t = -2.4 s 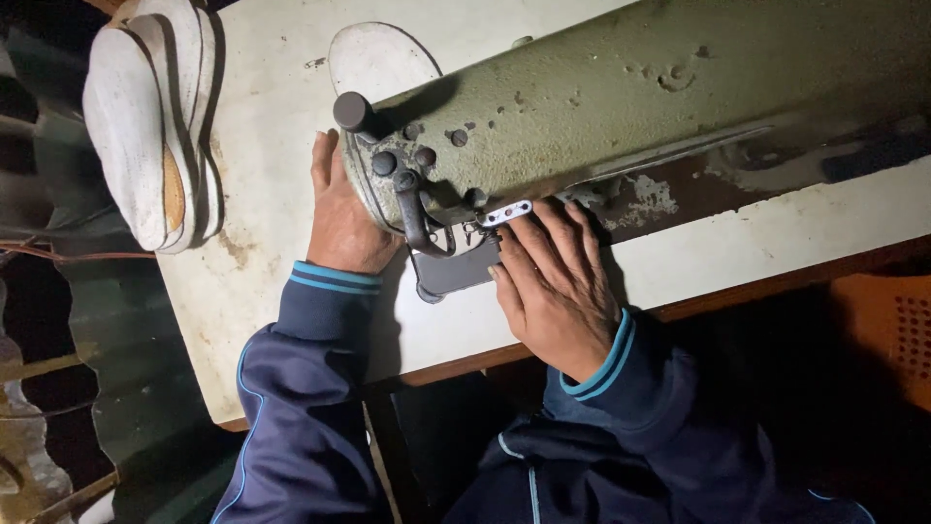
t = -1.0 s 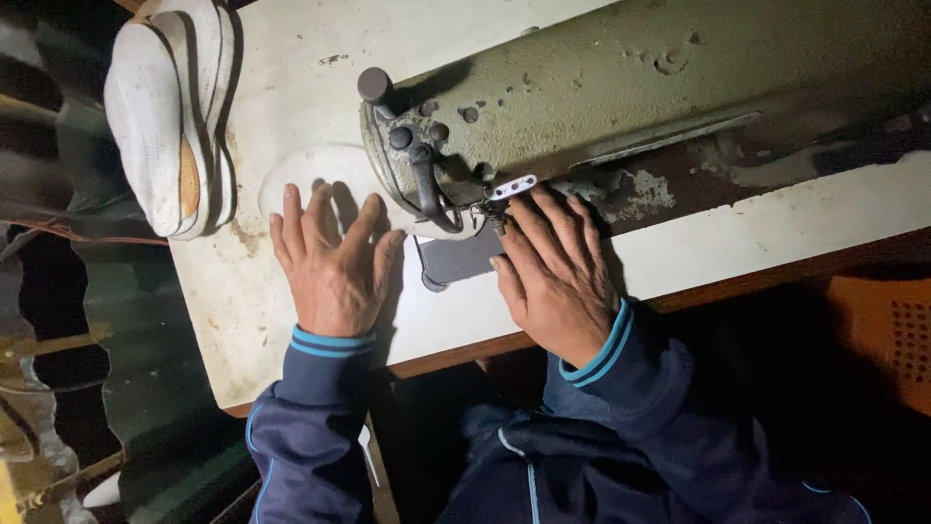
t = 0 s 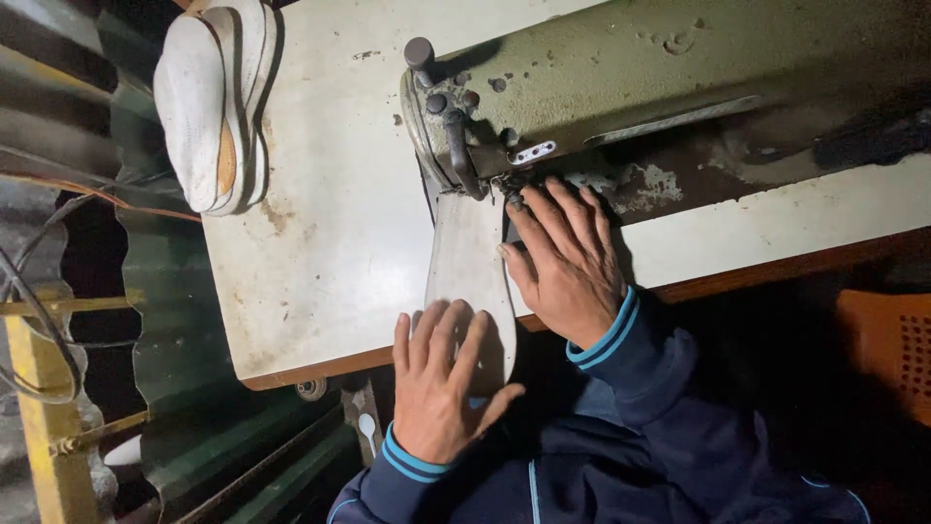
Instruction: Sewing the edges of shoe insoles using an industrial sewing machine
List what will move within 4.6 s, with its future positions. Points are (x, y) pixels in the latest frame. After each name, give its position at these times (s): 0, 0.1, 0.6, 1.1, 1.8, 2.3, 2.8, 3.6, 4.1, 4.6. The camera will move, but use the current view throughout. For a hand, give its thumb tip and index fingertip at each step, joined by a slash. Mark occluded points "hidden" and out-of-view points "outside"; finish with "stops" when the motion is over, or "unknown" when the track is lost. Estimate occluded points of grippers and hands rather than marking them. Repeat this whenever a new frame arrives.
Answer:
white shoe insole: (470, 284) (470, 280) (477, 279) (484, 273) (483, 267) (482, 263) (481, 258) (482, 253) (487, 246) (492, 251)
left hand: (524, 385)/(483, 315) (523, 393)/(486, 312) (508, 381)/(499, 322) (523, 384)/(516, 324) (505, 374)/(489, 314) (512, 382)/(482, 310) (511, 374)/(480, 301) (507, 367)/(473, 290) (505, 356)/(477, 290) (520, 360)/(472, 283)
right hand: (505, 245)/(510, 207) (506, 246)/(512, 207) (505, 245)/(510, 206) (507, 244)/(514, 209) (506, 244)/(516, 211) (509, 240)/(515, 209) (509, 240)/(515, 209) (513, 251)/(520, 209) (521, 252)/(527, 218) (520, 262)/(528, 223)

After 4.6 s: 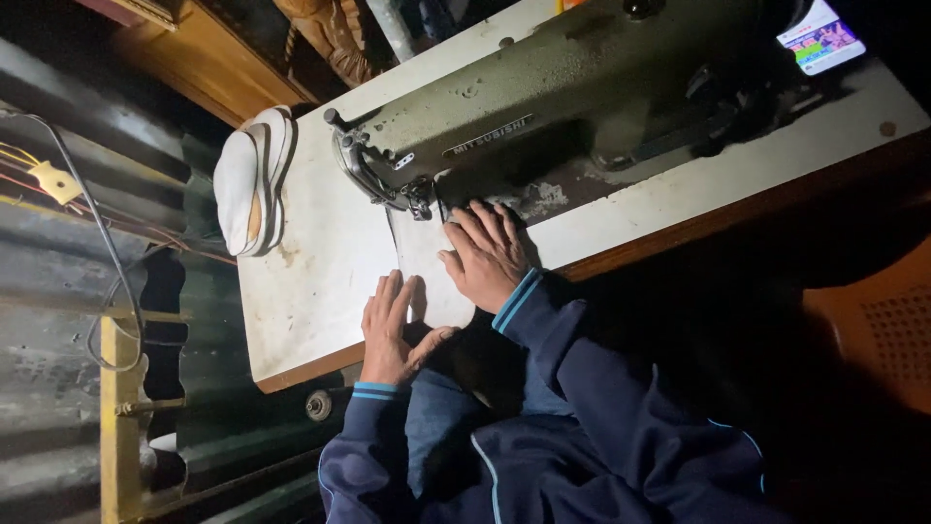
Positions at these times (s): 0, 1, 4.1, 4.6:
left hand: (454, 333)/(414, 277) (448, 327)/(414, 279) (437, 314)/(411, 268) (431, 307)/(411, 268)

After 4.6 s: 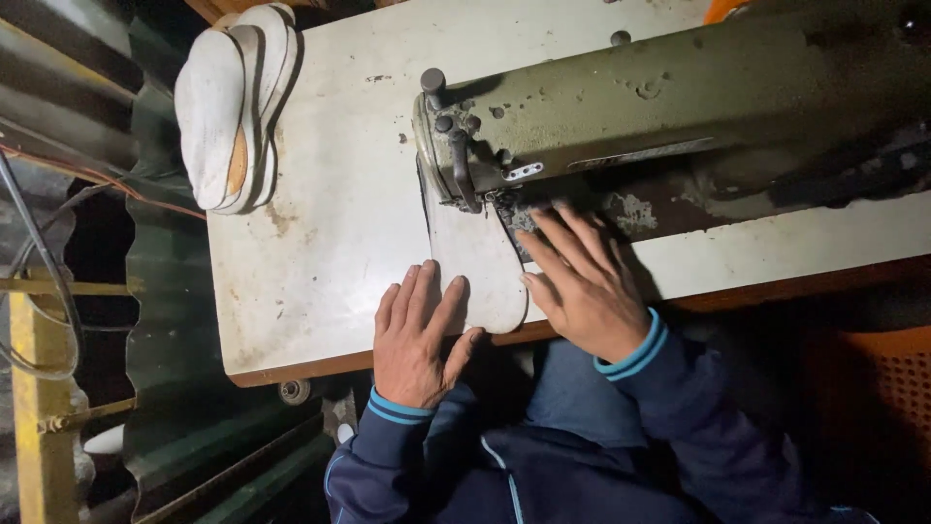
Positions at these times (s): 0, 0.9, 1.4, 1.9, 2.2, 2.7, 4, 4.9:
white shoe insole: (471, 240) (466, 240) (470, 237) (476, 243) (479, 241) (475, 237) (455, 134) (454, 108)
left hand: (481, 332)/(461, 280) (482, 320)/(451, 269) (472, 309)/(446, 261) (466, 297)/(443, 247) (460, 285)/(439, 237) (454, 274)/(442, 222) (441, 167)/(433, 135) (446, 140)/(435, 112)
right hand: (524, 275)/(515, 234) (504, 271)/(507, 232) (505, 273)/(510, 230) (509, 278)/(515, 227) (504, 286)/(513, 224) (499, 275)/(516, 216) (486, 252)/(515, 204) (491, 253)/(516, 202)

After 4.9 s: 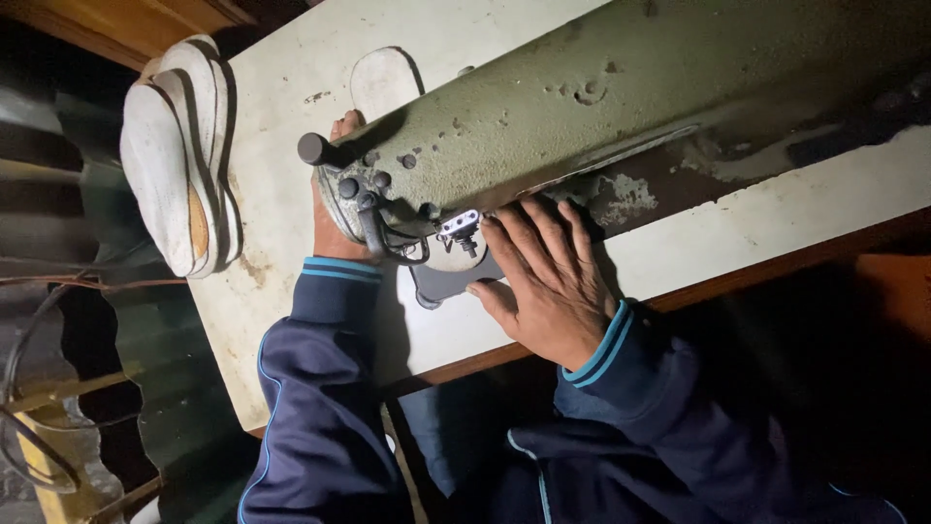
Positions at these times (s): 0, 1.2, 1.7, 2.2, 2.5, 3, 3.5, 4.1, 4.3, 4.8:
white shoe insole: (400, 124) (352, 160) (367, 264) (417, 317) (433, 316) (440, 315) (441, 306) (444, 298) stops
left hand: (399, 163)/(381, 133) (381, 214)/(342, 163) (391, 291)/(350, 263) (442, 378)/(401, 347) (467, 396)/(428, 357) (479, 404)/(437, 360) (477, 402)/(436, 358) (473, 394)/(446, 359) (473, 389)/(446, 355) (476, 379)/(448, 341)
right hand: (469, 286)/(484, 225) (473, 287)/(484, 222) (477, 291)/(486, 232) (476, 293)/(482, 242) (478, 292)/(479, 244) (484, 288)/(478, 241) stops

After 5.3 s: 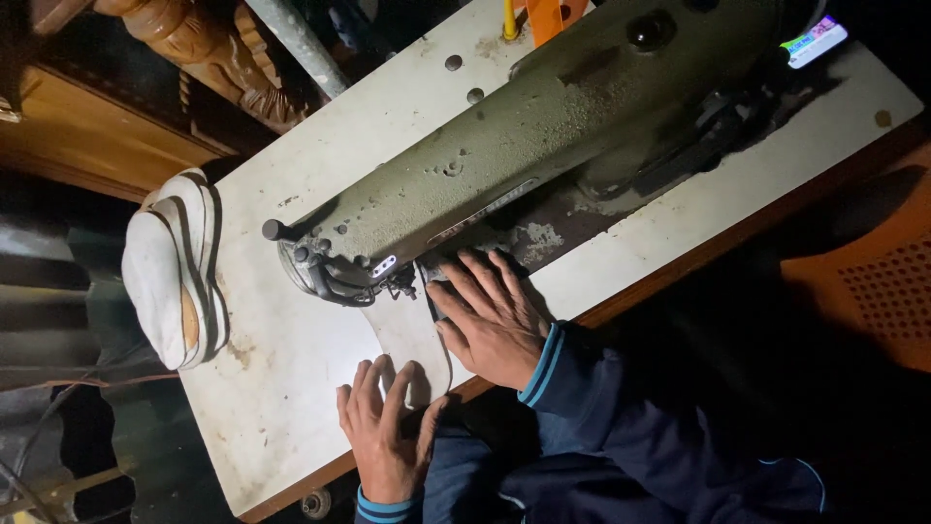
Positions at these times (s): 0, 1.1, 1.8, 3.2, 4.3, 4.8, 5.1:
white shoe insole: (404, 329) (402, 323) (404, 320) (402, 316) (394, 309) stops
left hand: (446, 403)/(411, 368) (440, 385)/(400, 348) (417, 375)/(382, 313) (368, 298)/(363, 272) (363, 294)/(349, 263) (357, 294)/(337, 266) (353, 292)/(331, 260)
right hand: (440, 322)/(430, 288) (438, 322)/(430, 289) (442, 319)/(432, 286) (430, 350)/(431, 293) (438, 333)/(434, 290) stops

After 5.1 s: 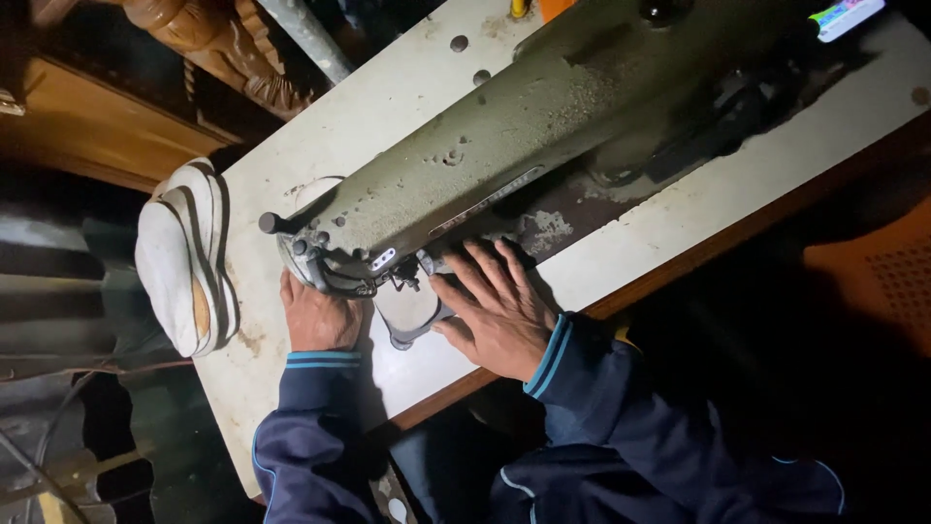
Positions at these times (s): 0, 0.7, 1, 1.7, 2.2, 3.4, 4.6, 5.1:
white shoe insole: (400, 295) (399, 297) (404, 297) (401, 293) (384, 289) (383, 366) (416, 358) (428, 351)
stack of white insoles: (185, 261) (185, 261) (185, 261) (185, 261) (185, 261) (185, 261) (175, 239) (172, 243)
left hand: (355, 282)/(334, 249) (350, 282)/(339, 252) (349, 280)/(339, 252) (350, 282)/(346, 256) (334, 293)/(318, 263) (424, 435)/(386, 402) (244, 281)/(161, 271) (204, 303)/(152, 262)

